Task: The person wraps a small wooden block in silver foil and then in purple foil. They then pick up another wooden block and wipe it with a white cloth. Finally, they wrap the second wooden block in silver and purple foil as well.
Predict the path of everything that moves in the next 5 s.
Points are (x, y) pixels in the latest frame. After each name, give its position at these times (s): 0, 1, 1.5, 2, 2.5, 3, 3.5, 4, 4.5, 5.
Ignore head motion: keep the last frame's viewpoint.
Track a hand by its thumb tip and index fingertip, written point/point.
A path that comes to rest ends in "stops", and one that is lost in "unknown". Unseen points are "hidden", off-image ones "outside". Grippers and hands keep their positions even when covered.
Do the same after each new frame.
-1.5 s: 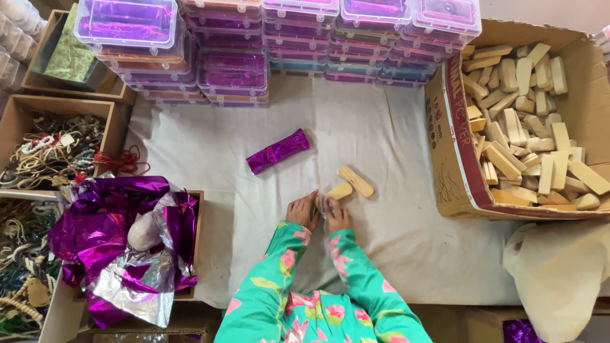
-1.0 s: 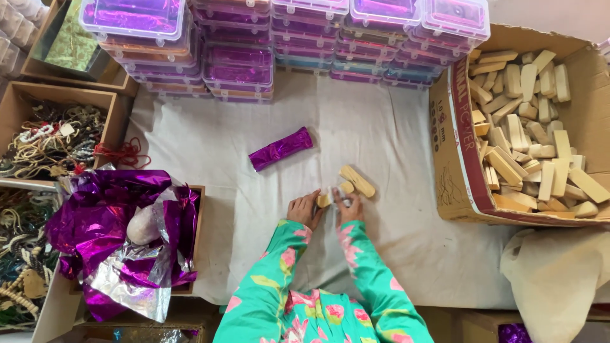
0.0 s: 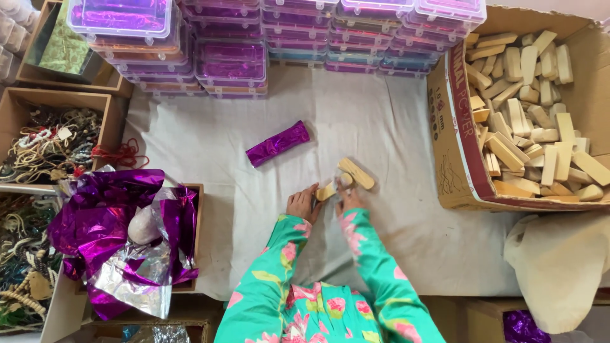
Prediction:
small white cloth: (342, 184) (344, 180) (335, 189) (333, 191) (335, 193) (326, 192) (328, 192) (331, 194) (350, 184) (344, 179)
right hand: (338, 205)/(337, 182) (344, 197)/(344, 176) (337, 207)/(332, 183) (337, 207)/(329, 183) (340, 207)/(331, 185) (338, 207)/(328, 185) (336, 209)/(328, 188) (336, 207)/(330, 188) (351, 202)/(353, 176) (345, 198)/(340, 174)

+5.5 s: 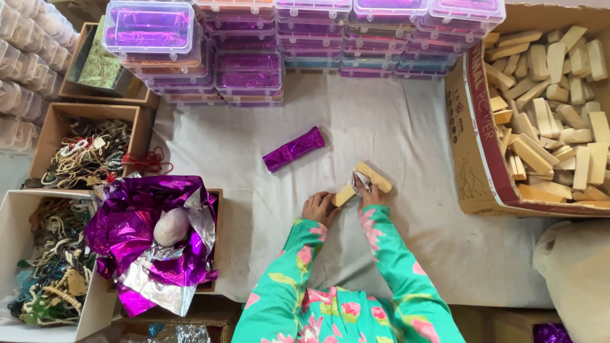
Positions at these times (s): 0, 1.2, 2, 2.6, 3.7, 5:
pale wooden block: (348, 191) (351, 187) (352, 185) (348, 186) (340, 172) (340, 172)
pale wooden block: (374, 177) (374, 177) (374, 177) (374, 177) (377, 193) (359, 193)
small white cloth: (359, 182) (341, 200) (340, 189) (333, 200) (383, 202) (342, 203)
right hand: (363, 202)/(352, 181) (352, 217)/(341, 195) (344, 201)/(335, 183) (346, 211)/(335, 194) (383, 214)/(387, 198) (340, 216)/(342, 205)

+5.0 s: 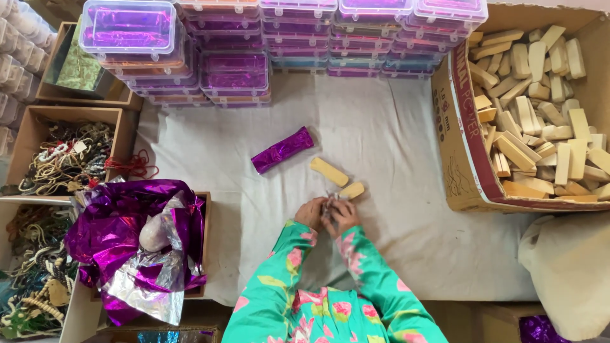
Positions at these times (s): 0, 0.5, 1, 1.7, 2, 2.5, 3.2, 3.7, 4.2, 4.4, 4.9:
small white cloth: (331, 203) (330, 204) (333, 203) (353, 186) (332, 203) (330, 202) (348, 188) (353, 187) (354, 185) (333, 199) (332, 202)
right hand: (330, 216)/(331, 206) (338, 212)/(331, 203) (343, 213)/(333, 206) (358, 199)/(348, 188) (342, 212)/(332, 203) (342, 211)/(331, 201) (355, 198)/(345, 190) (360, 197)/(350, 190) (359, 196)/(349, 185) (343, 206)/(334, 197) (344, 213)/(334, 204)

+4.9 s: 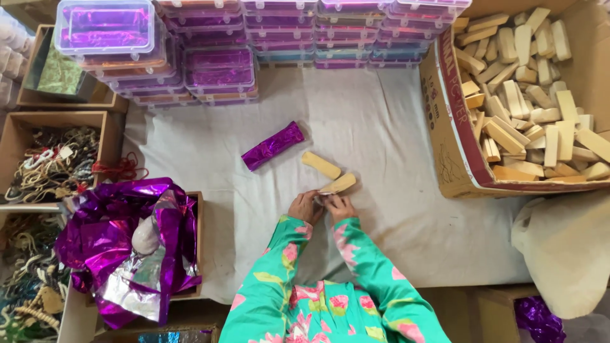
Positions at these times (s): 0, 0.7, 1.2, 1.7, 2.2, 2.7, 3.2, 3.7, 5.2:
small white cloth: (325, 195) (346, 190) (327, 190) (335, 189) (326, 196) (324, 199) (353, 178) (343, 186) (343, 184)
right hand: (337, 206)/(327, 197) (355, 198)/(348, 191) (338, 198)/(330, 188) (343, 201)/(335, 194) (338, 206)/(328, 195) (338, 209)/(328, 199) (359, 189)/(353, 180) (348, 199)/(338, 191) (352, 195)/(342, 188)

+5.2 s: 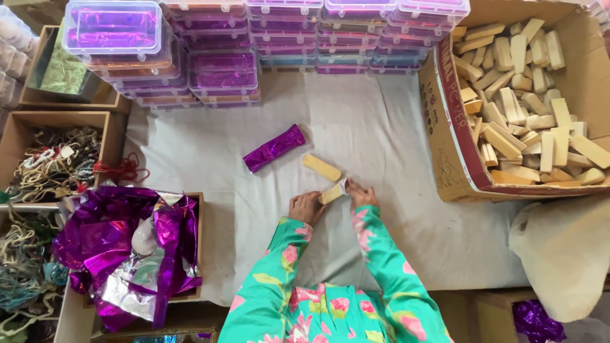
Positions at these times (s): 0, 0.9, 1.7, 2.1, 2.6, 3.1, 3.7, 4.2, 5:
pale wooden block: (322, 168) (322, 168) (322, 168) (322, 168) (322, 168) (323, 166) (339, 188) (337, 207) (334, 191)
small white cloth: (344, 186) (340, 191) (330, 194) (349, 183) (391, 183) (408, 185) stops
left hand: (325, 206)/(319, 194) (326, 205)/(320, 192) (325, 205)/(321, 193) (324, 204)/(319, 192) (320, 201)/(316, 187) (318, 199)/(311, 186) stops
right hand: (353, 198)/(343, 190) (348, 201)/(340, 194) (344, 204)/(334, 195) (357, 194)/(348, 188) (390, 194)/(390, 178) (328, 178)/(329, 158) (351, 180)/(343, 180) (332, 211)/(335, 179) (336, 201)/(335, 185)

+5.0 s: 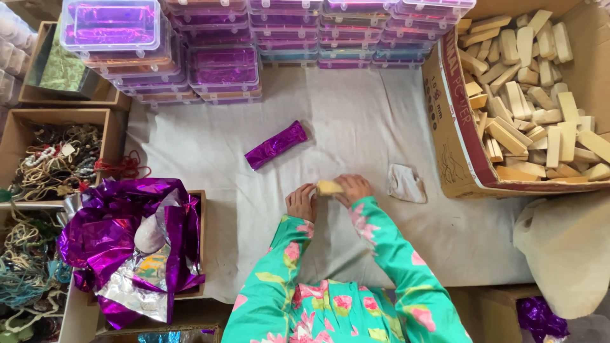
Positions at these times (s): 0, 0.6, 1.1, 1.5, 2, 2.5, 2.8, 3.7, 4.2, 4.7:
right hand: (337, 197)/(337, 181) (338, 194)/(334, 180) (353, 184)/(371, 162) (365, 182)/(373, 167) (330, 192)/(329, 176) (333, 198)/(329, 184) (343, 202)/(346, 160) (350, 191)/(351, 172) (350, 190)/(350, 173) (349, 201)/(364, 164)

